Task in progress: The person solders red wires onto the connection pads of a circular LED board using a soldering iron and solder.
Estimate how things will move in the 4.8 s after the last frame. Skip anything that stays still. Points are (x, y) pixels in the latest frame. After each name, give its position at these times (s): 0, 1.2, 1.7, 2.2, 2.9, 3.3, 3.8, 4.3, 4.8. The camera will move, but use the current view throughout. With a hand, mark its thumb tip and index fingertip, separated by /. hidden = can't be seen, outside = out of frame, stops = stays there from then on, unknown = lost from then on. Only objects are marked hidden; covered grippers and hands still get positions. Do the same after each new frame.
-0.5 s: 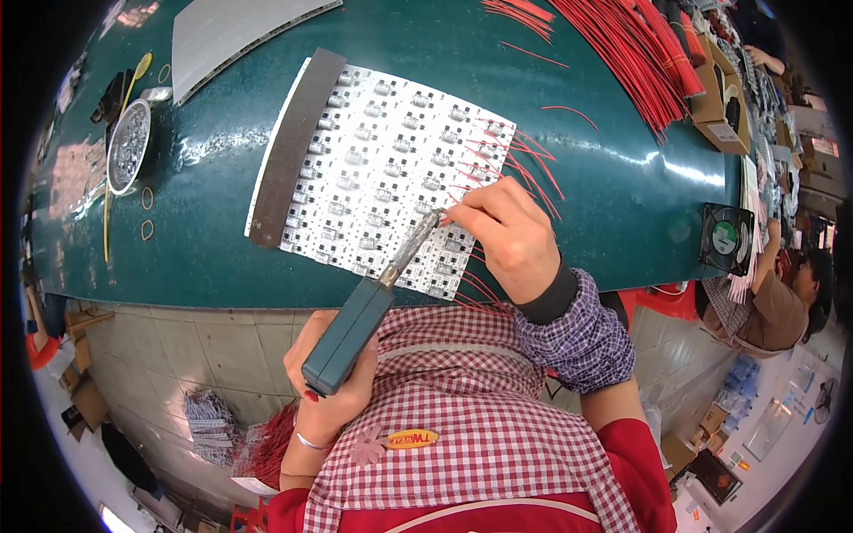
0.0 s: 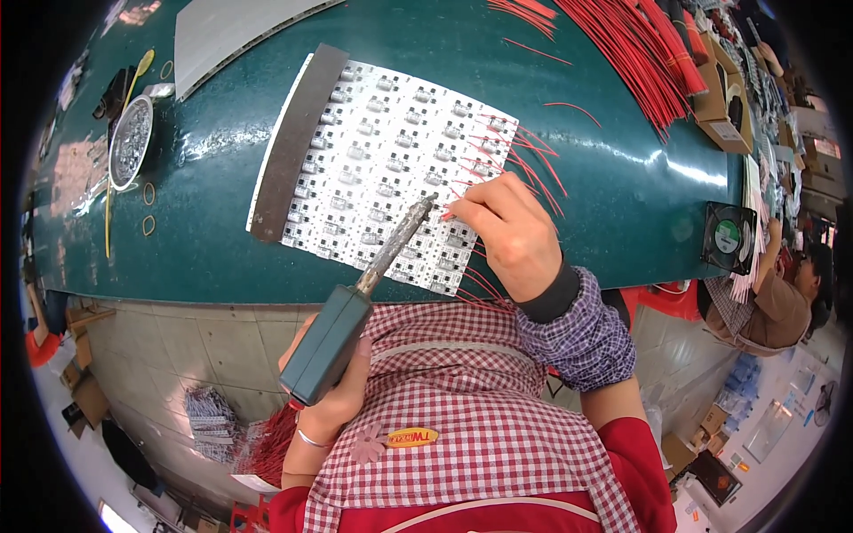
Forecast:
dark green soldering gun: (343, 321) (360, 316) (355, 318) (353, 318) (351, 320) (348, 318) (346, 330) (354, 331) (345, 335)
thin red wire: (450, 207) (451, 214) (449, 213) (451, 216) (450, 217) (449, 218) (449, 229) stops
left hand: (359, 342)/(347, 322) (366, 340)/(359, 326) (365, 341)/(358, 324) (361, 340)/(354, 322) (360, 339)/(355, 326) (359, 341)/(352, 323) (357, 351)/(349, 333) (359, 353)/(354, 339) (355, 357)/(349, 341)
right hand: (476, 226)/(461, 208) (469, 245)/(456, 215) (469, 238)/(456, 220) (468, 234)/(457, 220) (469, 236)/(455, 221) (470, 234)/(458, 221) stops

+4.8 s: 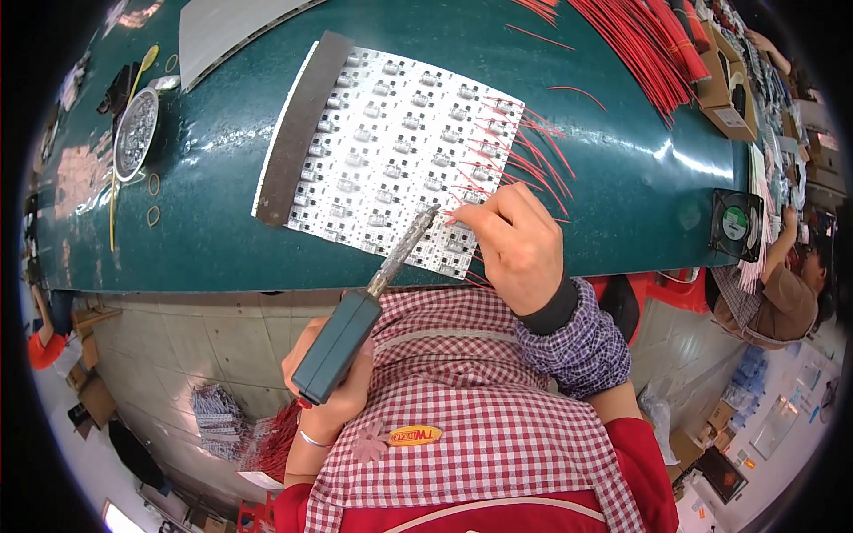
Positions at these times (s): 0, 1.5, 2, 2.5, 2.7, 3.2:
dark green soldering gun: (350, 325) (360, 324) (359, 321) hidden (102, 424) (346, 335)
thin red wire: (450, 213) (448, 223) (447, 224) (447, 226) (446, 230) (444, 235)
right hand: (479, 220)/(464, 212) (472, 237)/(458, 225) (471, 238)/(458, 226) (466, 243)/(460, 226) (468, 246)/(459, 233) (469, 246)/(454, 236)

